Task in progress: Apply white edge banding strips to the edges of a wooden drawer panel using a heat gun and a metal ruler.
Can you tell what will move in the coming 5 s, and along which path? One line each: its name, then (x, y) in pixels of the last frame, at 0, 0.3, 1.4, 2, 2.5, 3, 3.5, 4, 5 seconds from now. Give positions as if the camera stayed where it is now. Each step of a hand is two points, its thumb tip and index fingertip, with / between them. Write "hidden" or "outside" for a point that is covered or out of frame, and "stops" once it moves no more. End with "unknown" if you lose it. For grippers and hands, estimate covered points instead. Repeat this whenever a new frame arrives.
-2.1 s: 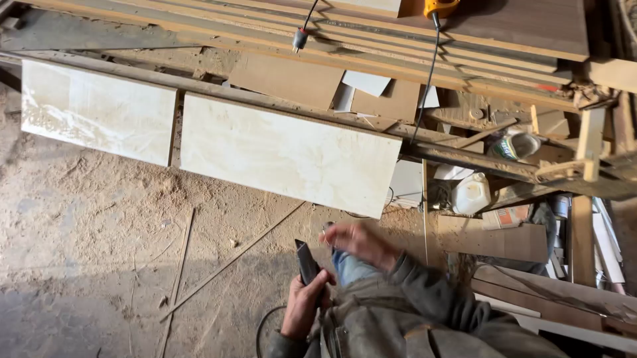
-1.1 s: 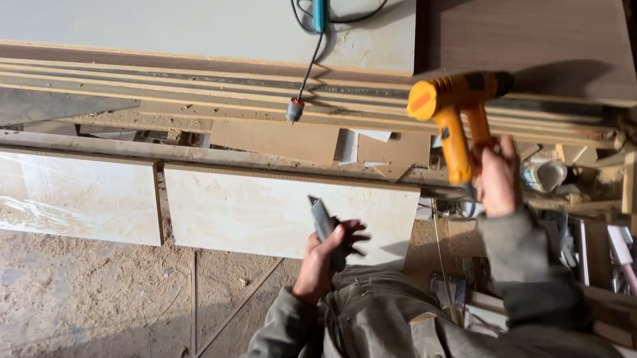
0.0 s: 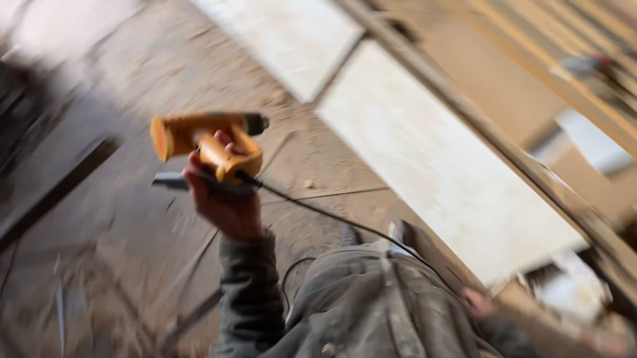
orange heat gun: (211, 141) (71, 214) outside outside outside outside outside outside outside
grey utility knife: (189, 183) (125, 243) (115, 167) outside outside outside outside outside outside
left hand: (185, 175)/(195, 150) (134, 231)/(147, 213) (112, 144)/(125, 143) outside outside outside outside outside outside
right hand: (458, 297)/(458, 297) (451, 227)/(448, 232) (185, 147)/(196, 143) (179, 64)/(178, 66) (92, 62)/(98, 65) (76, 103)/(85, 105) outside outside outside

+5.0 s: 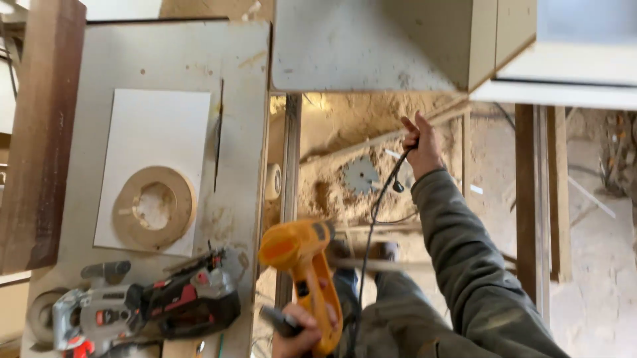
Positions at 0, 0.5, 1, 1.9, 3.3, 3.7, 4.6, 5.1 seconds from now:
orange heat gun: (302, 266) (299, 273) (297, 280) outside outside (346, 334) stops
grey utility knife: (280, 320) (283, 333) (287, 347) outside outside outside outside outside
grey sliding saw table: (373, 42) (368, 19) (375, 41) (377, 119) (365, 270) (368, 288) (381, 304) (381, 304)
right hand: (419, 114)/(416, 114) (420, 74)/(418, 81) (429, 102)/(429, 100) (432, 230)/(433, 231) outside outside outside outside

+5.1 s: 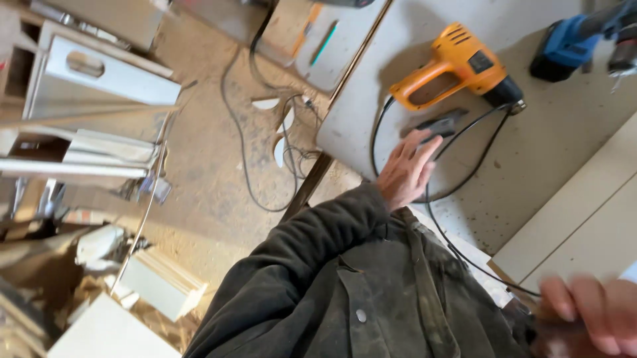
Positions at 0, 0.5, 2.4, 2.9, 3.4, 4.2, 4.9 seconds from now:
grey utility knife: (436, 126) (423, 150) stops
white extension cord socket: (307, 100) (307, 100) (307, 100) (305, 102) (298, 131) (273, 246) (276, 266)
black power tool plug: hidden hidden (317, 107) (317, 108) hidden hidden (295, 239)
left hand: (425, 168)/(435, 139) (368, 297)/(370, 288) (308, 151)/(304, 151) (309, 141)/(313, 147) (235, 193)/(245, 201) (259, 284)/(267, 275) (268, 276)/(278, 277)
right hand: (631, 315)/(613, 334) (417, 243)/(400, 247) unknown

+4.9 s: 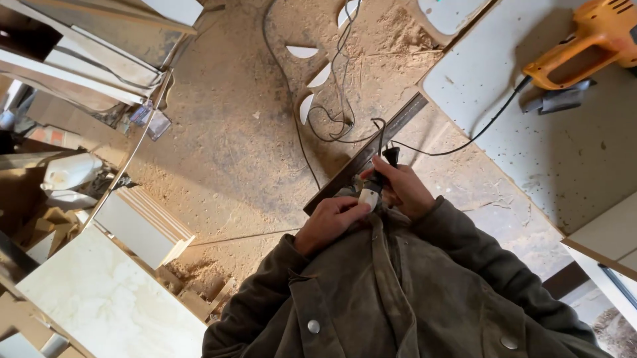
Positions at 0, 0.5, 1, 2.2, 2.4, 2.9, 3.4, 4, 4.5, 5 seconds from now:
white extension cord socket: (368, 199) (308, 206) (303, 209) (316, 209) (319, 215) (325, 220) (336, 229) (368, 185) (395, 160) (409, 144)
black power tool plug: (376, 179) (361, 127) hidden hidden hidden hidden hidden hidden hidden hidden
left hand: (365, 206)/(366, 211) (320, 212)/(318, 221) (316, 226)/(310, 198) (324, 225)/(330, 203) (325, 230)/(334, 210) (334, 235)/(343, 220) (343, 246)/(348, 237) (332, 190)/(334, 184) (366, 163)/(368, 159) (389, 150)/(390, 135)
right hand: (384, 157)/(370, 177) (379, 120)/(367, 138) (347, 208)/(349, 202) (365, 205)/(342, 182) (371, 207)/(343, 184) (379, 217)/(353, 199) (376, 231)/(357, 218) (390, 192)/(388, 181) (417, 213)/(422, 202) (461, 226)/(464, 218)

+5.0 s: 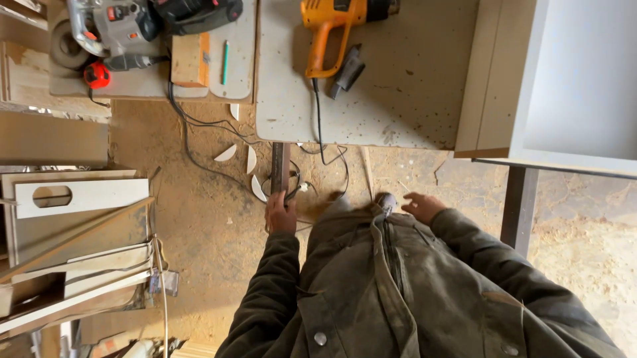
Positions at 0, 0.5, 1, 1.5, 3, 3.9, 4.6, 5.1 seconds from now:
small piece of sandpaper: hidden hidden hidden hidden (442, 77) outside outside outside
left hand: (293, 203)/(284, 192) (359, 116)/(357, 112) (362, 99)/(368, 78) (371, 98)/(378, 83) (441, 84)/(439, 74) outside outside outside
right hand: (401, 212)/(403, 202) (401, 184)/(399, 175) (394, 133)/(394, 126) (397, 151)/(397, 146) (438, 91)/(447, 78) outside outside outside

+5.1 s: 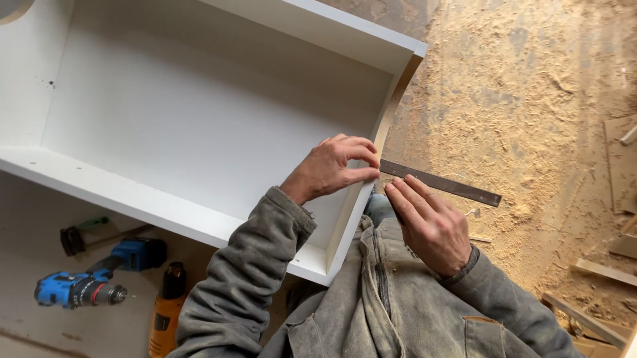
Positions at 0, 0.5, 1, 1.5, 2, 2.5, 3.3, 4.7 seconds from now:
small piece of sandpaper: (394, 205) (380, 205) (372, 199) (385, 184) (372, 177) (394, 178) (390, 182) (380, 177)
left hand: (377, 174)/(373, 164) (376, 154)/(380, 153) (336, 103)/(345, 112) (345, 112)/(348, 129) (364, 160)/(364, 167) (358, 127)/(355, 152) (344, 112)/(346, 131) (338, 109)/(342, 120)
right hand: (401, 206)/(389, 184) (386, 201)/(376, 178) (378, 194)/(367, 171) (384, 179)/(379, 163) (370, 201)/(377, 161) (388, 163)/(383, 166) (384, 162)/(392, 167) (375, 155)/(384, 158)

